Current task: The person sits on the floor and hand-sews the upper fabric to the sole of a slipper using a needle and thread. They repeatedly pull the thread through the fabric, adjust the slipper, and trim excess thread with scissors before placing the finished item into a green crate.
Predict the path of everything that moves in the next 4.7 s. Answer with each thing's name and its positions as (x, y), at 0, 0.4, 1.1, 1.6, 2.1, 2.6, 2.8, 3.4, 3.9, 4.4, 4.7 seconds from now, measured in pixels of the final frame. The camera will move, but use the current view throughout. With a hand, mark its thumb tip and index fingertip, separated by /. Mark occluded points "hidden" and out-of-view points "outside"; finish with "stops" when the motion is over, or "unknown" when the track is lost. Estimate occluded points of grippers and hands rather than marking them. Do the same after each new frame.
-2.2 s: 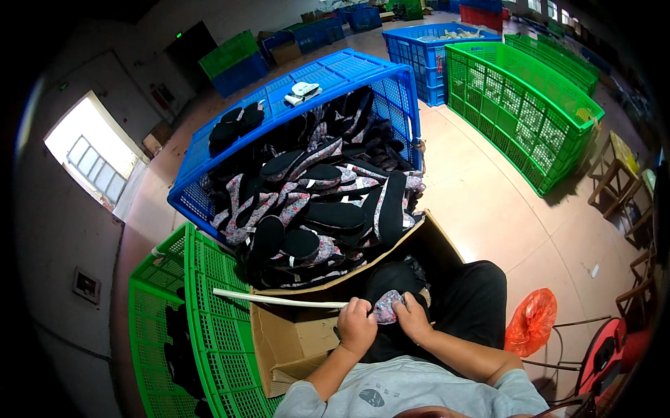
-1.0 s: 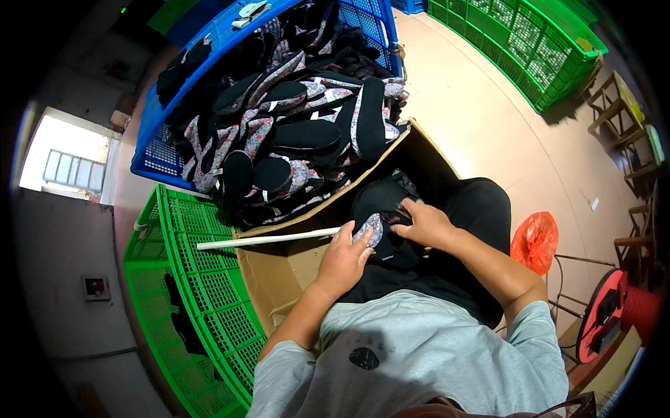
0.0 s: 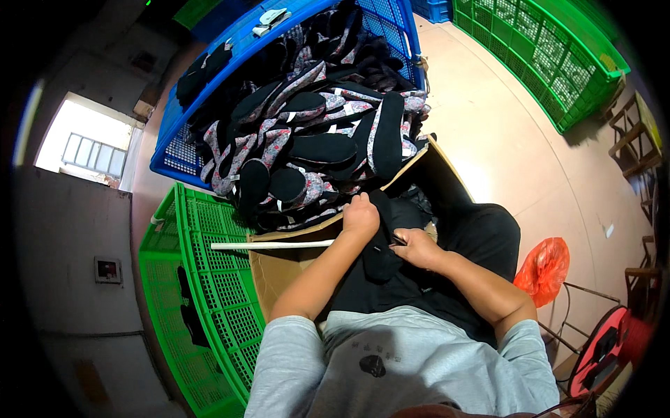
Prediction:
black slipper with floral lining: (381, 240) (384, 240) (381, 236) (379, 243) (376, 243) (390, 239) (393, 237) (388, 240) (383, 235) (385, 246) (394, 229)
small dark thread scissors: (399, 240) (402, 237) (427, 228) (423, 230) (438, 224) (453, 217) (457, 214) hidden hidden hidden hidden
left hand: (370, 214)/(366, 213) (371, 214)/(367, 209) (329, 216)/(327, 202) (337, 208)/(339, 192) (342, 205)/(336, 200) (341, 204)/(345, 204) (347, 204)/(341, 202) (337, 205)/(343, 201) (325, 204)/(341, 195) (328, 206)/(343, 197) (339, 209)/(348, 214)
right hand: (391, 249)/(401, 244) (393, 246)/(400, 245) (409, 242)/(409, 234) (407, 244)/(405, 235) (417, 237)/(410, 229) (433, 216)/(432, 216) (436, 212)/(436, 214) (437, 219)/(434, 218) (421, 220)/(411, 223) (412, 239)/(392, 246) (407, 241)/(408, 217)

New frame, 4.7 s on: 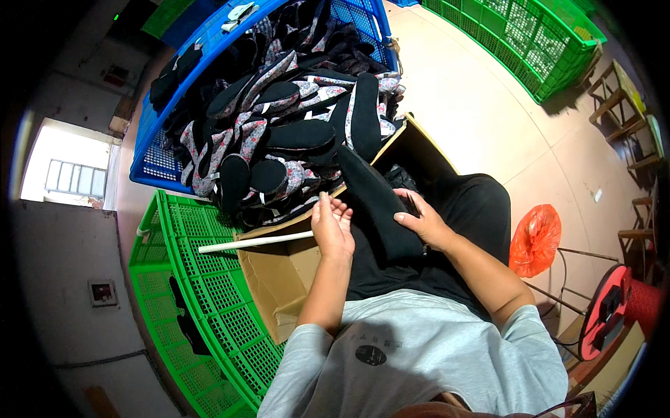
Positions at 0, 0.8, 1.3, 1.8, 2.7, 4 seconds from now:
black slipper with floral lining: (381, 207) (377, 205) (400, 182) (407, 175) hidden hidden
left hand: (323, 194)/(332, 198) (360, 196)/(369, 186) (417, 243)/(408, 230) (409, 222)/(401, 211) (282, 230)/(286, 227) (313, 129)/(325, 136)
right hand: (396, 217)/(393, 194) (393, 232)/(397, 192) (415, 198)/(406, 183) (424, 189)/(412, 186) (402, 209)/(396, 216) (401, 206)/(397, 205)

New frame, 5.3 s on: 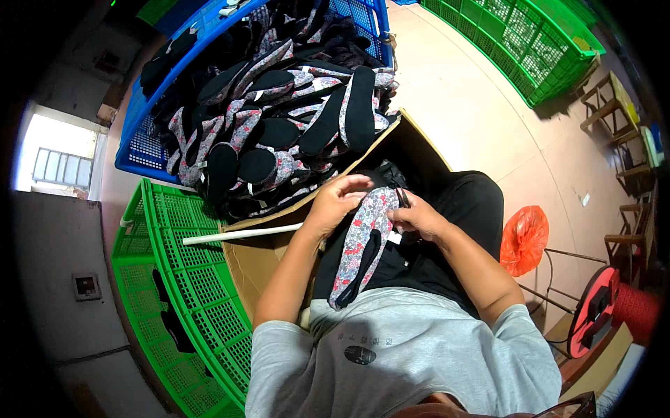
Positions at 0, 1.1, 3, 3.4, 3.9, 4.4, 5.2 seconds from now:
inside-out floral slipper with black sole: (362, 245) (371, 236) (374, 234) (364, 243) (349, 246) (362, 249) (352, 247)
small dark thread scissors: (402, 199) (399, 210) (414, 198) (411, 203) (415, 199) (410, 203) (426, 189)
left hand: (365, 197)/(369, 185) (382, 219)/(377, 218) (381, 198)/(379, 199) (385, 210)/(385, 206) (393, 218)/(392, 212) (396, 225)/(393, 221) (383, 217)/(382, 216)
right hand: (388, 214)/(386, 204) (385, 228)/(381, 214) (395, 202)/(396, 205) (395, 209)/(398, 212) (398, 209)/(400, 209) (394, 212)/(395, 211) (416, 191)/(404, 194)

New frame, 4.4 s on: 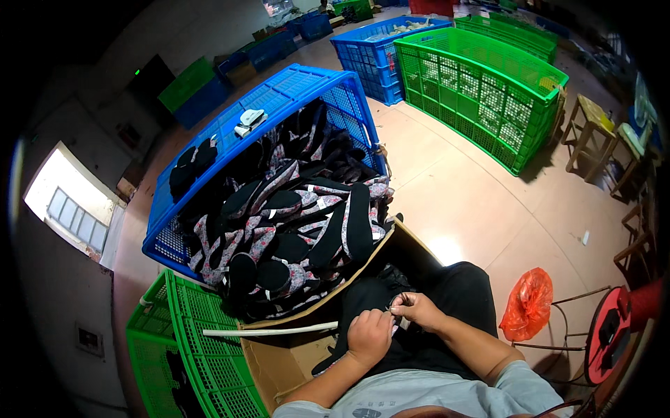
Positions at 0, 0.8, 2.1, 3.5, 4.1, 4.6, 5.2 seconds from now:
small dark thread scissors: (404, 301) (416, 287) (396, 322) (393, 325) (396, 321) stops
left hand: (392, 320)/(389, 317) (380, 315)/(379, 315) (384, 315)/(381, 316) (385, 316)/(382, 317) (385, 314)/(384, 314) (382, 309)/(380, 309) (384, 306)/(386, 302)
right hand: (391, 310)/(392, 309) (407, 290)/(398, 294) (401, 326)/(400, 321) (400, 326)/(397, 322) (402, 325)/(401, 320) (409, 325)/(408, 315) (409, 327)/(406, 315)

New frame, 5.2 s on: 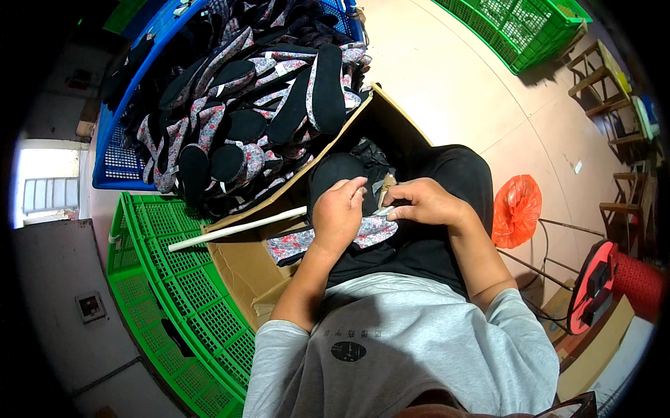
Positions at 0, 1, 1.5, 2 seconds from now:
inside-out floral slipper with black sole: (333, 238) (326, 227) (313, 225) (325, 231)
small dark thread scissors: (384, 211) (377, 201) (393, 168) (387, 174)
left hand: (363, 192)/(365, 187) (365, 213)/(351, 187) (316, 199)/(320, 192) (322, 202)/(347, 199)
right hand: (394, 220)/(390, 205) (369, 215)/(371, 210) (379, 171)/(381, 184) (372, 182)/(371, 180)

